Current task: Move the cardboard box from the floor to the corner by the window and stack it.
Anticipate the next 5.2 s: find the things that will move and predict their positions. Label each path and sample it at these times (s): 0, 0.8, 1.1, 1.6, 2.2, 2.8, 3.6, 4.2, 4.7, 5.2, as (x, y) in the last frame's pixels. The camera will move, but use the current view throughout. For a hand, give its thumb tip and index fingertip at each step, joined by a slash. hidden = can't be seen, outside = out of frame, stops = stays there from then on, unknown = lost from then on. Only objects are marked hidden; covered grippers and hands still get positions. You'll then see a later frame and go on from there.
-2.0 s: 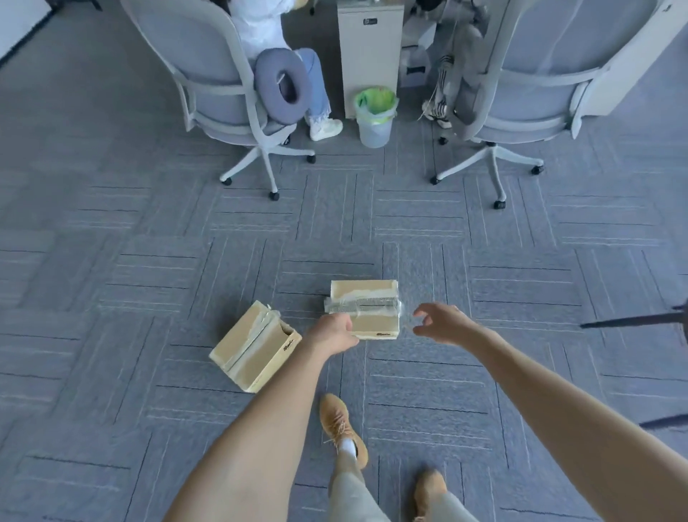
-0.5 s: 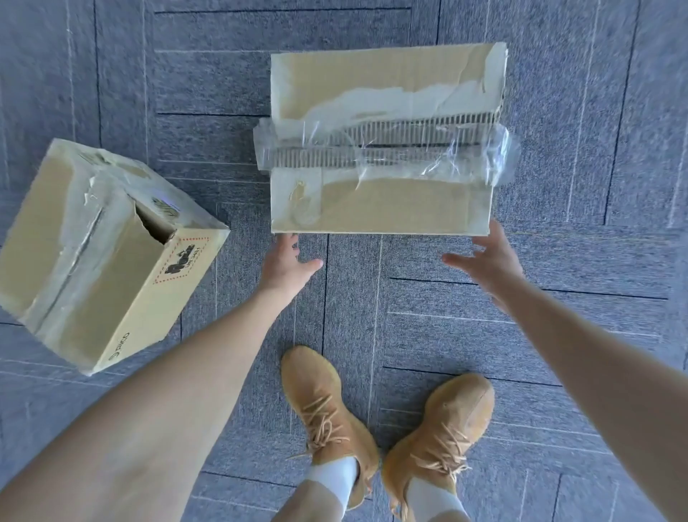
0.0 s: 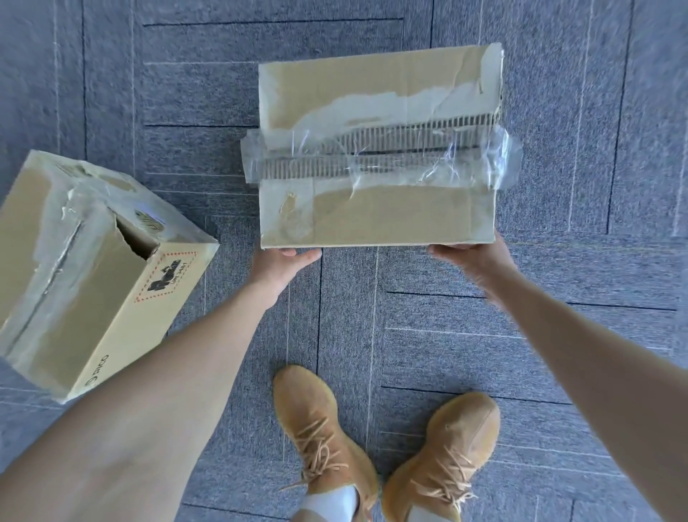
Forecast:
left hand: (319, 250)/(298, 250) (162, 108)/(145, 75) unknown
right hand: (423, 254)/(448, 223) outside unknown

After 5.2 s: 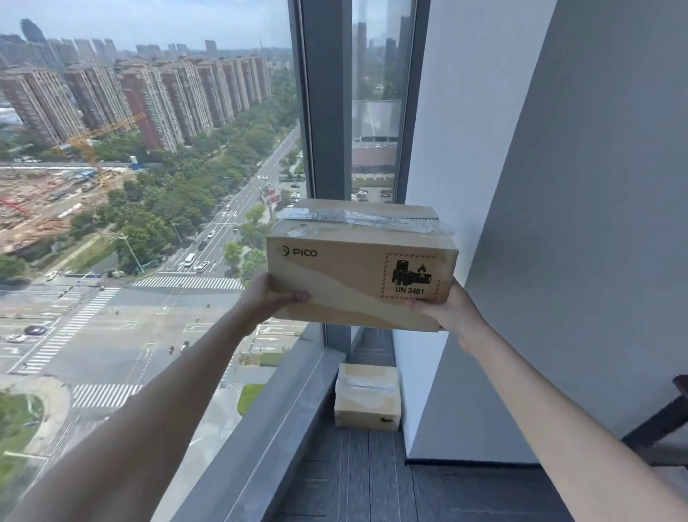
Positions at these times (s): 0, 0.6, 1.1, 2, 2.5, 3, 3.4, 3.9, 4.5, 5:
cardboard box with loose clear tape: (362, 264) (365, 276) (363, 333) (368, 372) (370, 373) (369, 372) (369, 372) (369, 372) (369, 372) hidden
left hand: (306, 302)/(299, 281) (332, 302)/(322, 295) (338, 361)/(330, 354) (345, 406)/(336, 399) (348, 407)/(339, 403) (347, 422)/(339, 416) (358, 398)/(354, 394) (377, 370)/(373, 363) outside unknown
right hand: (403, 304)/(418, 278) (391, 306)/(400, 291) (385, 366)/(390, 359) (387, 405)/(394, 404) (393, 410)/(398, 406) (391, 419)/(404, 413) (378, 396)/(386, 389) (407, 370)/(408, 366) outside unknown

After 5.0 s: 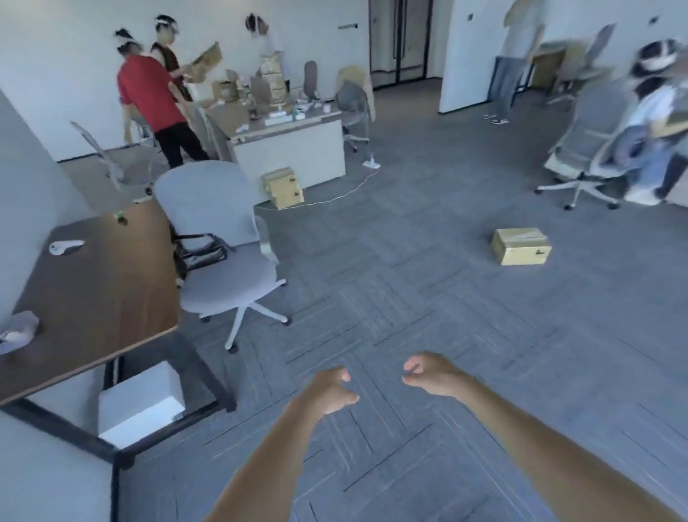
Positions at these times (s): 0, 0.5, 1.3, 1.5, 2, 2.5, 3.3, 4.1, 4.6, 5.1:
cardboard box with torn corner: (521, 246) (521, 246) (521, 246) (521, 246) (521, 246) (521, 246) (521, 246) (523, 246) (522, 240) (507, 205)
left hand: (356, 396)/(347, 380) (548, 301)/(536, 295) (553, 210)/(545, 212) (561, 196)/(552, 197) (577, 168)/(567, 171) (555, 165)/(550, 169) (530, 233)/(523, 236) (519, 257)/(507, 260) (517, 251)/(511, 252) (509, 209)/(497, 214)
right hand: (402, 378)/(406, 373) (598, 299)/(590, 299) (591, 205)/(591, 211) (597, 193)/(599, 198) (603, 167)/(603, 172) (578, 161)/(578, 165) (559, 230)/(560, 232) (548, 256)/(548, 254) (543, 248)/(542, 250) (529, 207)/(527, 206)

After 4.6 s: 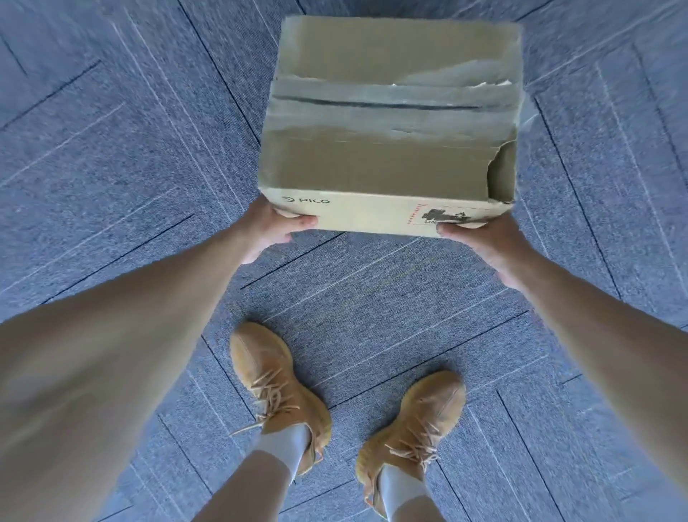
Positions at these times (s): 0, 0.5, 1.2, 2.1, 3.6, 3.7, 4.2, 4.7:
cardboard box with torn corner: (391, 124) outside hidden hidden hidden hidden hidden hidden
left hand: (317, 228)/(311, 203) outside unknown
right hand: (436, 231)/(449, 208) outside unknown

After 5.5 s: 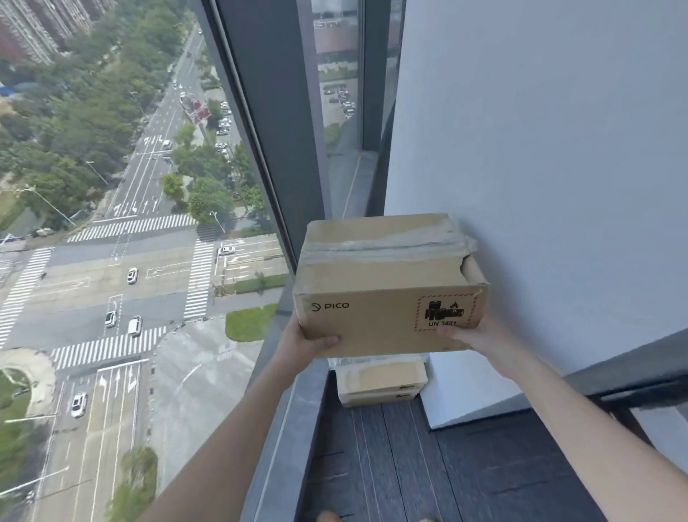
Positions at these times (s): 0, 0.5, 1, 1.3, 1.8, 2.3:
cardboard box with torn corner: (388, 285) (381, 321) (379, 339) stops
left hand: (337, 344)/(321, 318) (348, 369)/(333, 354) (354, 391)/(340, 384) (354, 394)/(346, 383) (356, 395)/(346, 383) (356, 399)/(345, 390)
right hand: (435, 334)/(441, 308) (423, 370)/(422, 352) (418, 386)/(418, 377) (420, 385)/(423, 382) stops

